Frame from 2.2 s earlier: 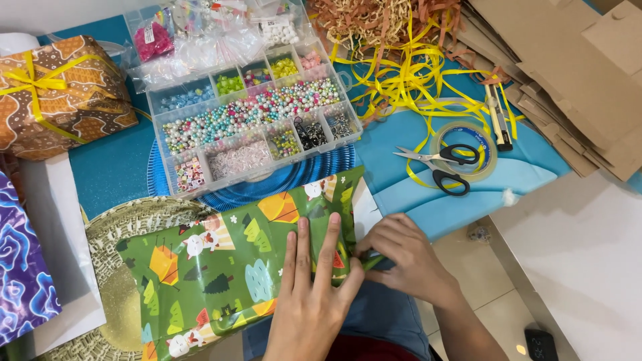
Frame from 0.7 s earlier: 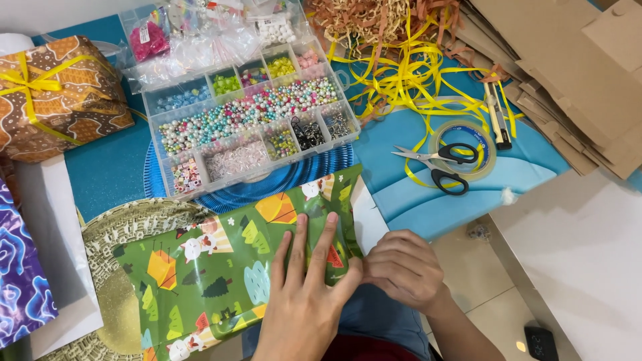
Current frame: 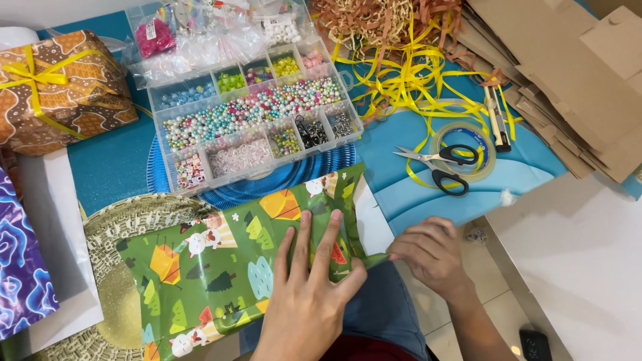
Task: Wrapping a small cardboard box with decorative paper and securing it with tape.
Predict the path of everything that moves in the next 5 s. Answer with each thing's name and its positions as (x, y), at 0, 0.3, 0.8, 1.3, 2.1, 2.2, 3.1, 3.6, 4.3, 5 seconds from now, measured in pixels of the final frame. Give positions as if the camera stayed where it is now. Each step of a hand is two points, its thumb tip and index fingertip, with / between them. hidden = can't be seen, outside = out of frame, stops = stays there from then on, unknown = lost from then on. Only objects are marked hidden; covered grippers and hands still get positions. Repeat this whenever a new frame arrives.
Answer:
left hand: (341, 269)/(353, 269) (348, 271)/(356, 261) (355, 264)/(353, 265) (356, 260)/(350, 261) (361, 269)/(349, 260) (359, 270)/(352, 251) (350, 276)/(354, 261) (349, 277)/(350, 265) (350, 263)/(325, 214) (345, 251)/(322, 218)
right hand: (387, 248)/(391, 248) (401, 274)/(401, 237) (366, 253)/(360, 258) (381, 243)/(378, 247) (357, 269)/(350, 238) (350, 272)/(339, 239) (368, 250)/(366, 251) (352, 223)/(353, 229) (362, 226)/(365, 232) (342, 242)/(352, 234)

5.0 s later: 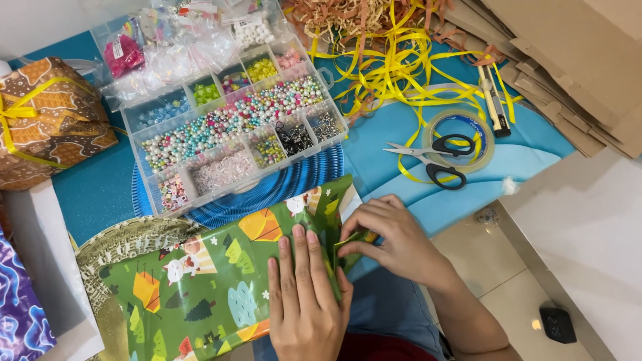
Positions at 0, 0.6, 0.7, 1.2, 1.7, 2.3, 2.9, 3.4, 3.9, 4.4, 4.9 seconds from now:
left hand: (337, 265)/(310, 233) (332, 271)/(313, 235) (335, 272)/(316, 236) (332, 265)/(313, 233) (334, 262)/(311, 233) (328, 267)/(312, 234) stops
right hand: (336, 252)/(347, 242) (327, 239)/(336, 239) (329, 236)/(335, 240) (329, 232)/(330, 234) (330, 252)/(334, 223) (327, 216)/(336, 208) (347, 307)/(330, 274) (341, 299)/(326, 266) (340, 299)/(324, 261) (331, 291)/(315, 244) (331, 297)/(327, 232)

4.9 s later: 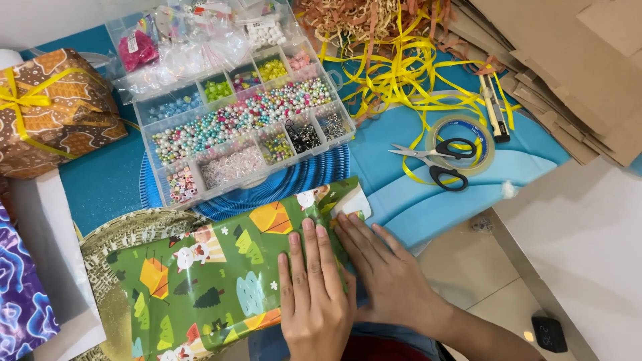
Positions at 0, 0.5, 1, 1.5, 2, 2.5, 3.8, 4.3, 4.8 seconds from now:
left hand: (333, 262)/(320, 227) (337, 265)/(320, 229) (318, 290)/(321, 256) (321, 296)/(323, 241) (319, 294)/(323, 238) (322, 282)/(315, 233) (321, 268)/(312, 223) stops
right hand: (336, 292)/(334, 228) (339, 289)/(356, 216) (356, 240)/(366, 201) (341, 217)/(344, 215) (332, 221)/(330, 217) (322, 234)/(321, 207) (325, 222)/(330, 222) (330, 222)/(333, 221) (331, 232)/(333, 238)

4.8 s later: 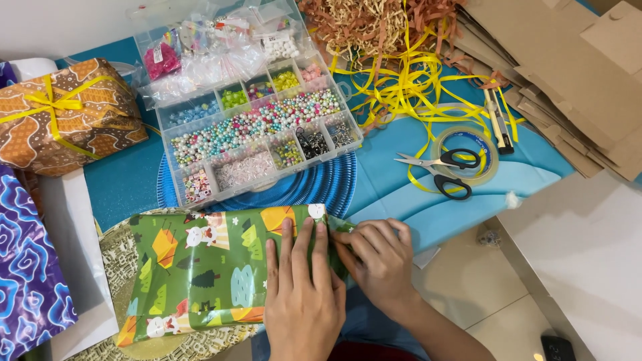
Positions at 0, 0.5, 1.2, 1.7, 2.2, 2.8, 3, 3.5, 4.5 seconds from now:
box in green patterned wrapping paper: (240, 269) (239, 268) (240, 267) (240, 264) (239, 261) (235, 260) (231, 261) (200, 263) (200, 263)
left hand: (324, 265)/(322, 226) (327, 266)/(323, 227) (328, 262)/(320, 240) (332, 265)/(321, 248) (333, 265)/(322, 249) (325, 280)/(321, 257) (319, 288)/(318, 263) (294, 307)/(294, 303) (296, 288)/(289, 291)
right hand: (336, 233)/(338, 239) (336, 246)/(339, 244) (342, 243)/(349, 246) (337, 252)/(342, 244) (331, 251)/(340, 264) (340, 271)/(331, 260) (328, 279)/(326, 260) (304, 299)/(296, 278) (314, 282)/(323, 248)

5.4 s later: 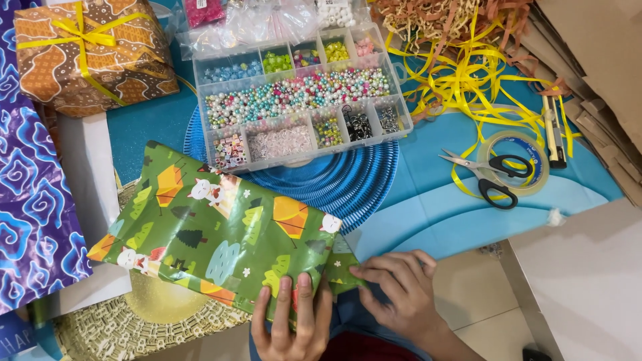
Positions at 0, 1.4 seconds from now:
left hand: (324, 280)/(324, 282) (319, 281)/(313, 275)
right hand: (358, 279)/(354, 270) (357, 255)/(333, 260)

